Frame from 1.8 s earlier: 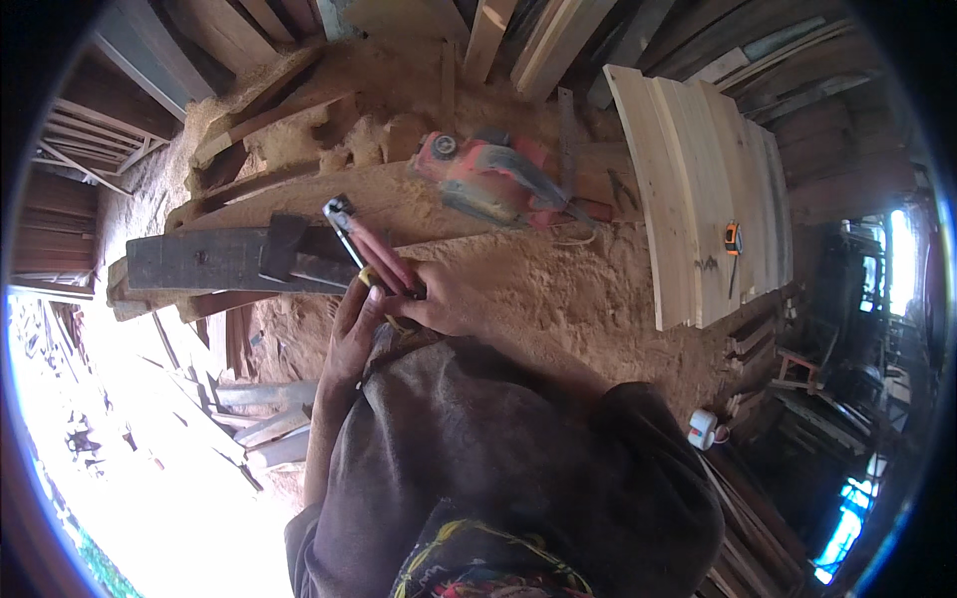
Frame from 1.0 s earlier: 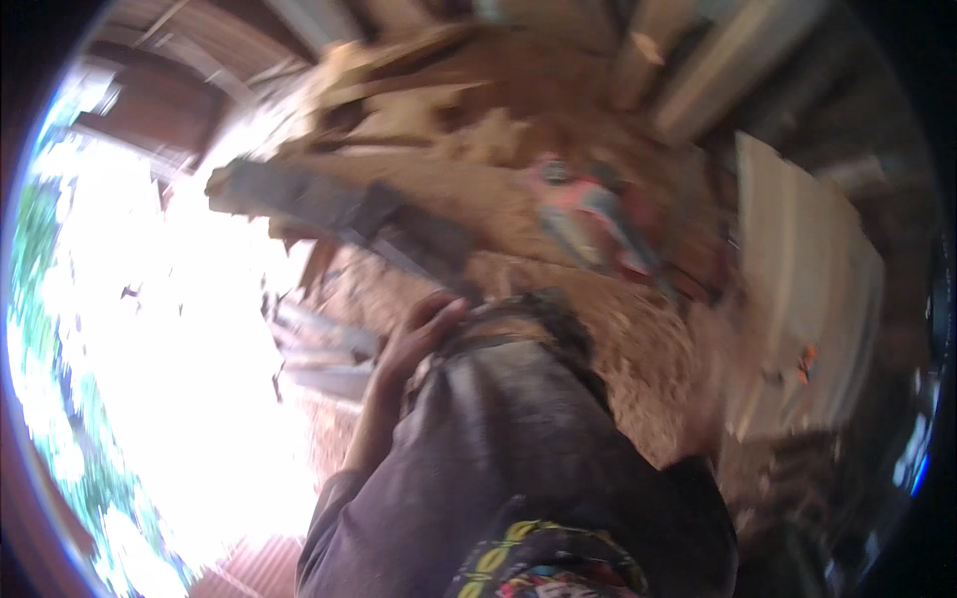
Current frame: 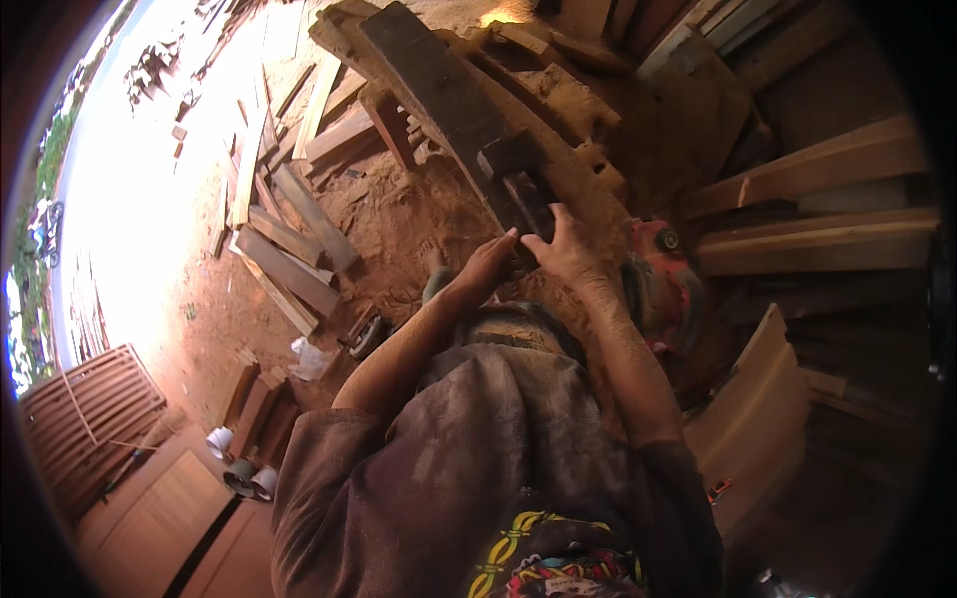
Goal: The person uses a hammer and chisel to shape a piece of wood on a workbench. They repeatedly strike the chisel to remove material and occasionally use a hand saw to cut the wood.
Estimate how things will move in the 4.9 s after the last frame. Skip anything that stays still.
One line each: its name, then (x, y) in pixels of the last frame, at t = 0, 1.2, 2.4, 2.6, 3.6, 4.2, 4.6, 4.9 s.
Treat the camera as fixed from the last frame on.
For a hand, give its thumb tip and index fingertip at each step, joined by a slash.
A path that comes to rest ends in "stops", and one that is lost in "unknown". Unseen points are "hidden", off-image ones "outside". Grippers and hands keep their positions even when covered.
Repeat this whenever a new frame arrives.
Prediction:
dark wooden plank: (456, 108) (403, 129) (433, 116) (423, 117) (391, 136) (395, 127) (395, 124) (407, 142)
hatchet-style hammer with dark handle: (519, 176) (351, 236) (543, 10) outside (431, 73) (430, 71) (392, 138) (513, 173)
left hand: (508, 233)/(520, 246) (363, 278)/(334, 251) (341, 277)/(312, 253) (322, 264)/(308, 259) (300, 255)/(326, 240) (318, 240)/(332, 236) (333, 248)/(347, 250) (393, 251)/(401, 248)
right hand: (524, 239)/(547, 205) (383, 261)/(404, 244) (536, 20)/(555, 32) outside/(574, 8) (428, 90)/(451, 95) (421, 88)/(449, 88) (403, 158)/(426, 145) (512, 199)/(526, 209)

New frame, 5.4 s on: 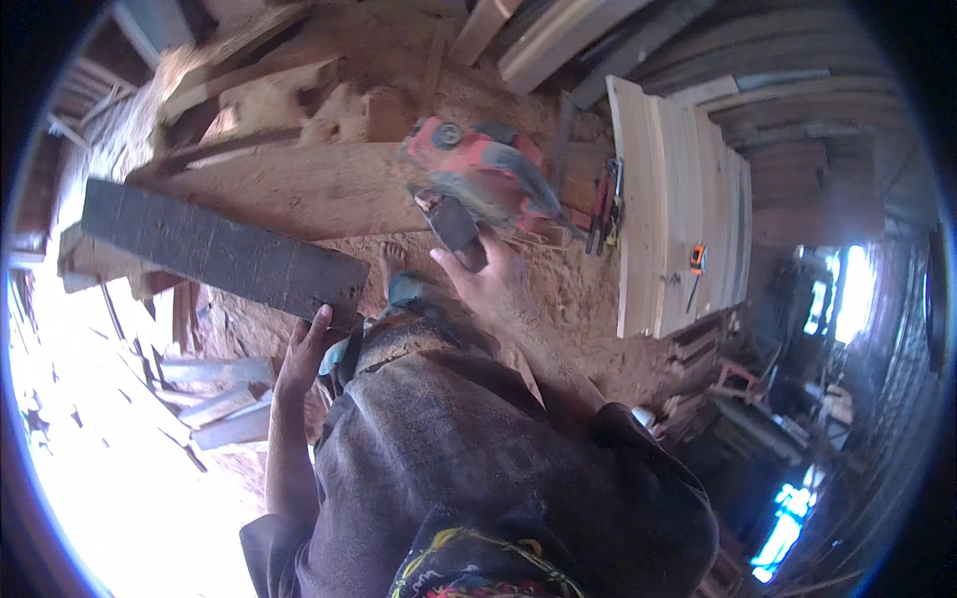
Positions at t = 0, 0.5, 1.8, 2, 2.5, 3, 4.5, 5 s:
dark wooden plank: (221, 251) (233, 229) (234, 211) (234, 211) (234, 211) (234, 211) (256, 192) (245, 227)
hatchet-style hammer with dark handle: (455, 229) (617, 235) hidden hidden (451, 303) (475, 294) (437, 322) (406, 288)
yellow and black handled chisel: (615, 227) hidden hidden hidden (366, 291) hidden (169, 211) (185, 265)
left hand: (322, 308)/(336, 304) (346, 252)/(366, 257) (371, 339)/(381, 300) (337, 331)/(345, 291) (347, 295)/(354, 253) (299, 273)/(298, 212) (187, 236)/(184, 183) (206, 272)/(196, 195)
right hand: (445, 251)/(462, 227) (601, 235)/(611, 244) (387, 339)/(400, 318) (420, 342)/(432, 331) (419, 334)/(429, 333) (417, 307)/(438, 302) (398, 333)/(408, 331) (380, 296)/(387, 307)

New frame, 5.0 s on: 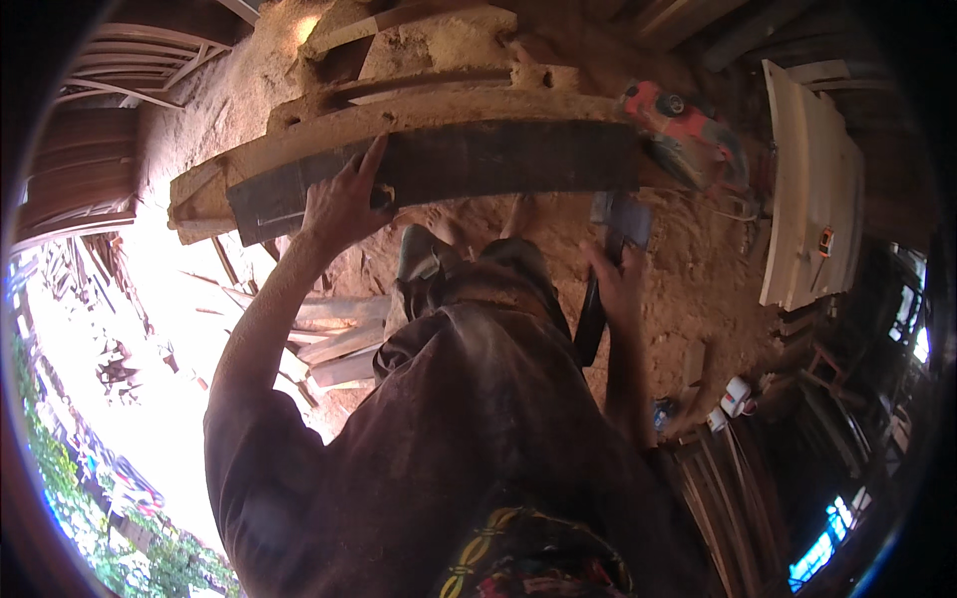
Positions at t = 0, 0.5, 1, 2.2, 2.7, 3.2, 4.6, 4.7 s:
hatchet-style hammer with dark handle: (618, 236) (670, 248) (511, 162) (697, 204) (786, 193) (677, 139) (630, 165) (630, 164)
yellow and black handled chisel: (380, 197) (323, 224) hidden (585, 198) (580, 165) (562, 134) hidden hidden
left hand: (390, 206)/(381, 125) (338, 225)/(291, 178) (317, 223)/(282, 184) (590, 201)/(586, 178) (596, 153)/(578, 159) (571, 133)/(561, 118) (581, 180)/(566, 121) (580, 180)/(564, 119)
right hand: (592, 242)/(596, 252) (639, 261)/(629, 253) (501, 187)/(513, 199) (669, 222)/(671, 227) (743, 196)/(748, 203) (682, 164)/(693, 152) (602, 182)/(619, 180) (602, 183)/(619, 182)

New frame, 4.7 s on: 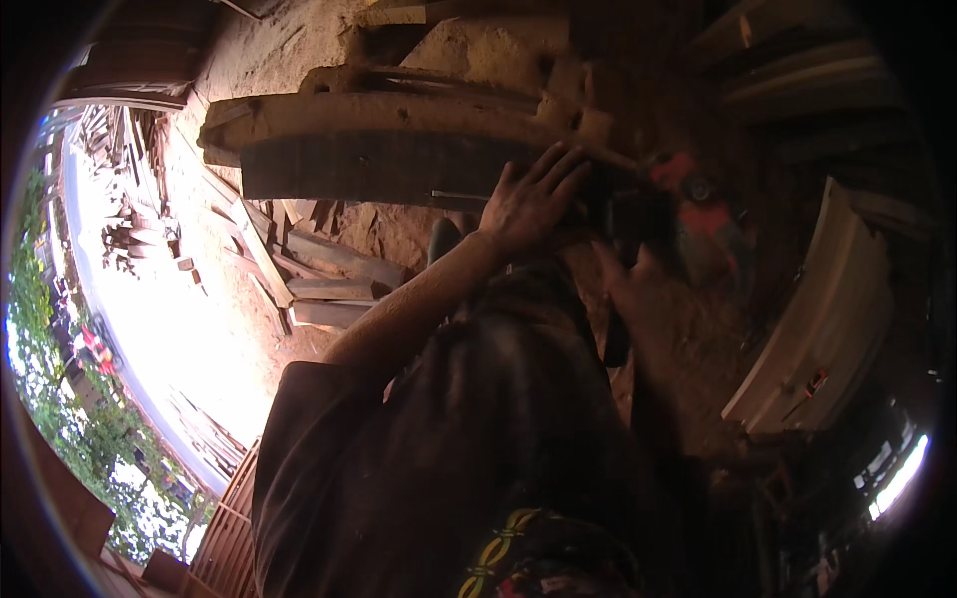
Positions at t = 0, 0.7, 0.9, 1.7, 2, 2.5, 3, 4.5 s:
dark wooden plank: (446, 169) (442, 158) (446, 155) (403, 147) stops
hatchet-style hammer with dark handle: (637, 232) (645, 227) (642, 232) (636, 219) (636, 213) (633, 210) (636, 205) (49, 204)
yellow and black handled chisel: hidden (373, 167) (311, 197) (288, 213) (288, 174) (320, 155) (339, 157) (370, 138)
left hand: (576, 229)/(584, 164) (398, 169)/(372, 158) (337, 180)/(326, 186) (299, 181)/(311, 204) (304, 134)/(310, 165) (346, 119)/(345, 147) (376, 127)/(368, 154) (399, 112)/(391, 139)
right hand: (596, 241)/(621, 244) (609, 233)/(625, 236) (608, 233)/(624, 239) (601, 243)/(603, 251) (596, 243)/(600, 250) (594, 243)/(603, 258) (597, 244)/(608, 254) (108, 168)/(146, 55)

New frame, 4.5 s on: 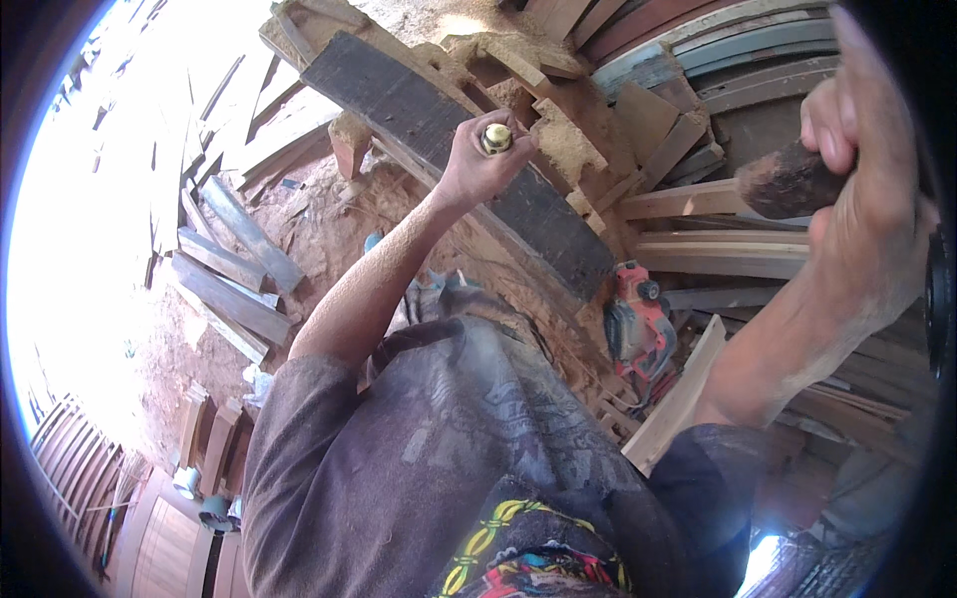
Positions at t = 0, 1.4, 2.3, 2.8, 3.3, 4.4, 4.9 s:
hatchet-style hammer with dark handle: (808, 176) (583, 220) (584, 215) (743, 67) (588, 82) (576, 216) (580, 215)
yellow and black handled chisel: (495, 138) (388, 173) (443, 104) (462, 112) (478, 114) (610, 314) (582, 271)
left hand: (537, 140)/(511, 151) (418, 153)/(406, 162) (483, 84)/(468, 109) (502, 97)/(482, 118) (517, 103)/(492, 118) (618, 309)/(620, 286) (588, 272)/(586, 256)
right hand: (748, 105)/(739, 81) (554, 256)/(561, 263) (553, 251)/(562, 256) (669, 74)/(686, 96) (591, 158)/(610, 136) (589, 271)/(575, 252) (557, 259)/(557, 251)

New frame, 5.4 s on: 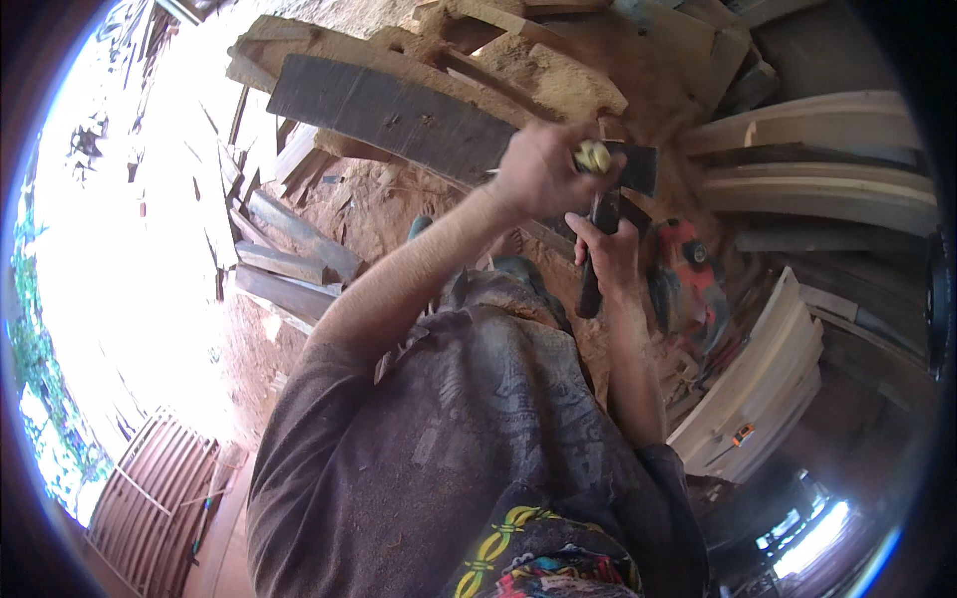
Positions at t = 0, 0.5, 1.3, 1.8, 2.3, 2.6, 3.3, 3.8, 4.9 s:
hatchet-style hammer with dark handle: (618, 182) (614, 174) (740, 241) (652, 251) (677, 267) (666, 208) (676, 169) (821, 121) (603, 177)
yellow and black handled chisel: (592, 157) (534, 106) (571, 185) (483, 167) (423, 103) (468, 93) (484, 93) (490, 108) (571, 160)
left hand: (614, 161)/(586, 155) (576, 122)/(555, 127) (577, 190)/(583, 177) (488, 173)/(480, 149) (474, 102)/(453, 116) (525, 89)/(505, 109) (535, 85)/(513, 103) (535, 104)/(515, 114) (605, 168)/(584, 160)
right hand: (573, 215)/(584, 225) (569, 208)/(579, 222) (674, 253)/(688, 254) (595, 272)/(612, 275) (594, 258)/(612, 268) (605, 223)/(621, 232) (620, 188)/(637, 200) (665, 73)/(671, 86) (564, 211)/(578, 220)

